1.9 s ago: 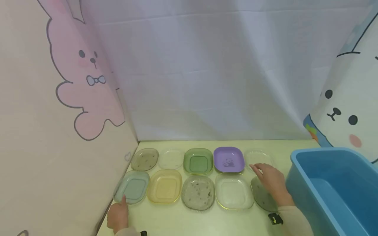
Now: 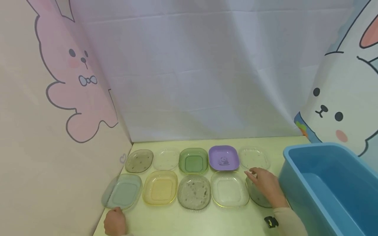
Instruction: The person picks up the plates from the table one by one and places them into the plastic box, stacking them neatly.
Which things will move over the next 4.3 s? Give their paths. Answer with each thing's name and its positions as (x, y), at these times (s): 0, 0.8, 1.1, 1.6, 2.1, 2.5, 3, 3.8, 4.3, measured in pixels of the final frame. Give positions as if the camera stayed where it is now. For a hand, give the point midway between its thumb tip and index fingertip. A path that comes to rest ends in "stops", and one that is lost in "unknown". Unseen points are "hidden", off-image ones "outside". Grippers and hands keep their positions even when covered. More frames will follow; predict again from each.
blue-gray transparent plate with gold rim: (122, 192) (138, 175) (152, 170) (178, 165) (204, 172) (214, 173) (218, 175) (219, 173) (221, 155)
left hand: (115, 214) (128, 193) (139, 187) (161, 177) (184, 179) (193, 179) (196, 180) stops
right hand: (247, 172) (247, 173) (248, 174) (248, 173) (248, 174) (243, 171) (238, 177) (238, 174) (241, 155)

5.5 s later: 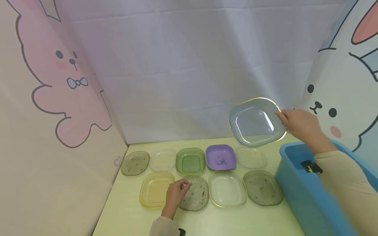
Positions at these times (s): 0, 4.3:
left hand: (190, 184) (182, 196)

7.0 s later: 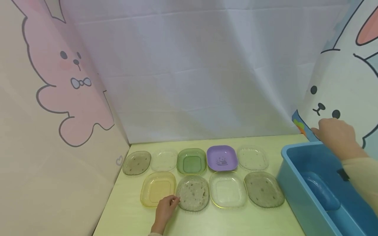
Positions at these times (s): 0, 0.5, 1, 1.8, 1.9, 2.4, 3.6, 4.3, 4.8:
left hand: (179, 200) (175, 198) (172, 199) (171, 195) (170, 195) (174, 194) (139, 191) (138, 196) (141, 199)
right hand: (317, 135) (298, 126) (266, 115) (242, 131) (242, 136) (242, 159) (252, 175) (253, 178) (253, 180)

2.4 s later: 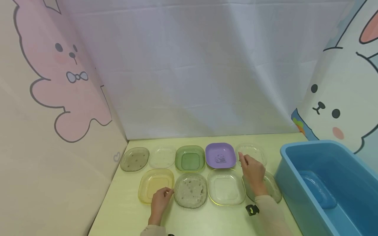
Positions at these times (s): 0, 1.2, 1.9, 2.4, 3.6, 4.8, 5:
yellow transparent plate: (156, 186) (156, 186) (156, 186) (156, 186) (156, 186) (152, 175) (150, 171)
left hand: (172, 192) (137, 188) (136, 193) (139, 196) (138, 196) (134, 188) (133, 186)
right hand: (241, 158) (250, 173) (251, 176) (252, 178) (253, 181) stops

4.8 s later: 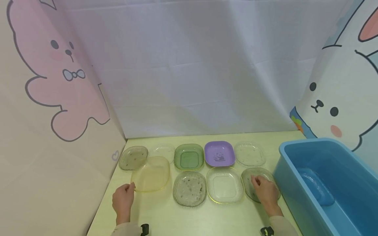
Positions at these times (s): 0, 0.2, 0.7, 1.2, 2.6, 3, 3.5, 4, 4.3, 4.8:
yellow transparent plate: (151, 174) (149, 170) (151, 167) (155, 162) (197, 168) (202, 170) (204, 172) (205, 174) (205, 173) (206, 169)
left hand: (133, 187) (132, 185) (133, 182) (137, 178) (177, 180) (181, 183) (183, 185) (184, 186) (186, 184) (188, 181)
right hand: (253, 180) (253, 180) (252, 180) (252, 181) (250, 180) (244, 178) (227, 176) (223, 179) (223, 177) (225, 173)

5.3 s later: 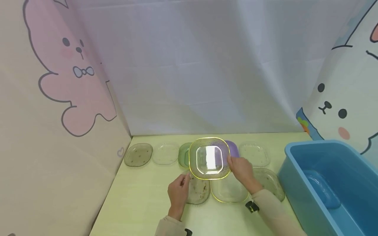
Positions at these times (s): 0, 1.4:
yellow transparent plate: (210, 158) (256, 116)
left hand: (189, 178) (177, 180)
right hand: (231, 162) (279, 118)

